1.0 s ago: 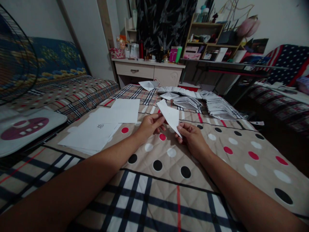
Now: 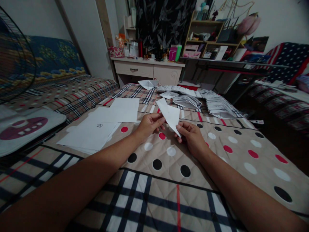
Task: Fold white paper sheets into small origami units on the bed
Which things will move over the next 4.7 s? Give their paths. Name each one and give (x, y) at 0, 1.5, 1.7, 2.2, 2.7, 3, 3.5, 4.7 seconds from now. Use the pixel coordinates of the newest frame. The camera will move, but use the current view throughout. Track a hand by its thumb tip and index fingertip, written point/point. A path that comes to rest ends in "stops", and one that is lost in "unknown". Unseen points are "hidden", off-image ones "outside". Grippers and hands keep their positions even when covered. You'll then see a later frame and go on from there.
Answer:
folded white paper: (170, 115) (170, 117) (170, 117) (170, 118) (161, 123) (158, 122) (161, 118) (173, 133)
left hand: (169, 119)/(169, 119) (165, 121)/(166, 119) (164, 119)/(166, 119) (165, 120)/(165, 118) (169, 127)/(169, 120) (165, 122)/(167, 114) (163, 123)/(164, 123) (163, 125)/(177, 121)
right hand: (175, 125)/(176, 129) (173, 126)/(175, 131) (172, 127)/(174, 131) (171, 129)/(172, 133) (167, 134)/(168, 138) (165, 130)/(166, 134) (164, 127)/(166, 130) (177, 125)/(177, 133)

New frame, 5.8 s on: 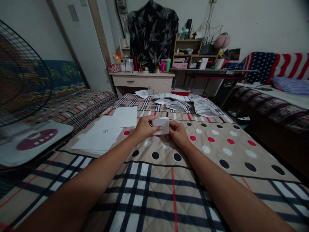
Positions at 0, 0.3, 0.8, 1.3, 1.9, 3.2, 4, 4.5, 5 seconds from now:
folded white paper: (162, 126) (164, 126) (164, 127) (164, 129) (165, 132) (166, 129) (163, 131) (161, 127) (158, 129)
left hand: (163, 129)/(160, 124) (164, 132)/(160, 129) (161, 126)/(159, 122) (161, 125)/(162, 126) (165, 127)/(165, 128) (166, 129)/(166, 129) (164, 124)/(162, 124) (160, 120)/(157, 119) (156, 123)/(154, 122)
right hand: (165, 129)/(162, 126) (170, 120)/(168, 123) (166, 124)/(165, 127) (165, 123)/(163, 125) (166, 125)/(164, 127) (168, 123)/(169, 121) (166, 124)/(166, 124) (171, 120)/(166, 123) (160, 132)/(158, 125)

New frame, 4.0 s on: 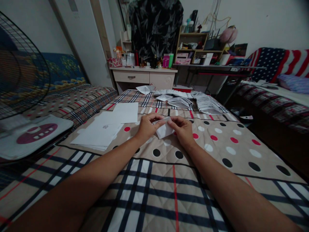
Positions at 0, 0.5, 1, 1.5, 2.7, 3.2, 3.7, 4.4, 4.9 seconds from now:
left hand: (166, 121)/(164, 120) (162, 116)/(159, 115) (158, 119)/(155, 118) (158, 121)/(160, 118) (163, 122)/(164, 122) (164, 123)/(165, 125) (164, 125)/(167, 126) (165, 124)/(164, 118) (166, 121)/(163, 119)
right hand: (168, 121)/(168, 121) (173, 117)/(168, 120) (162, 128)/(160, 122) (166, 122)/(168, 123) (167, 121)/(171, 128) (166, 122)/(170, 128) (168, 121)/(172, 128) (167, 121)/(167, 123) (168, 121)/(166, 121)

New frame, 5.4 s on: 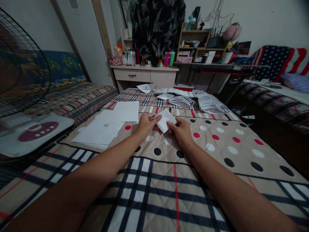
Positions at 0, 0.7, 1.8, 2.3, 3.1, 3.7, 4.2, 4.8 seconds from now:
folded white paper: (165, 121) (166, 116) (165, 122) (163, 126) (163, 127) (164, 131) (165, 132) (164, 134)
left hand: (164, 116)/(162, 117) (170, 126)/(165, 123) (161, 114)/(158, 125) (162, 118)/(160, 123) (164, 125)/(163, 123) (162, 133)/(161, 130) (157, 132)/(162, 134) (155, 133)/(162, 136)
right hand: (166, 122)/(167, 122) (169, 119)/(170, 120) (170, 118)/(172, 128) (167, 122)/(168, 124) (164, 125)/(167, 121) (167, 134)/(165, 130) (168, 135)/(168, 135) (172, 137)/(165, 138)

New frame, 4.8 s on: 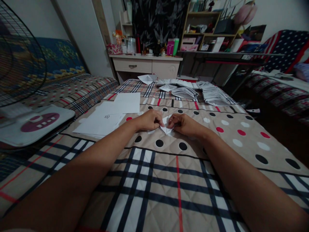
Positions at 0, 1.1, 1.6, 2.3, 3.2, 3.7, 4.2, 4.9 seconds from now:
folded white paper: (167, 126) (167, 121) (167, 116) (168, 116) (169, 111) (171, 112) (171, 112) (168, 108)
left hand: (157, 125)/(164, 128) (165, 129)/(164, 115) (164, 116)/(162, 117) (166, 112)/(163, 115) (166, 119)/(165, 120) (165, 121)/(166, 121) (167, 120)/(167, 120) (168, 117)/(166, 117)
right hand: (174, 129)/(168, 130) (169, 128)/(171, 123) (170, 116)/(172, 122) (168, 123)/(169, 123) (171, 116)/(171, 123) (167, 117)/(170, 121) (169, 112)/(171, 121) (167, 113)/(170, 123)

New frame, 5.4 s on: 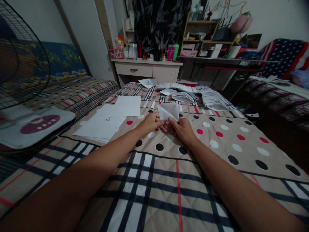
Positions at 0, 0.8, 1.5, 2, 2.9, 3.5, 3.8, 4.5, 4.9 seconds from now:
folded white paper: (169, 113) (176, 112) (171, 115) stops
left hand: (169, 122)/(166, 121) (170, 117)/(166, 119) (162, 110)/(160, 113) (172, 120)/(166, 120) (169, 121)/(166, 120) stops
right hand: (168, 117)/(170, 128) (170, 118)/(174, 123) (167, 122)/(170, 126) stops

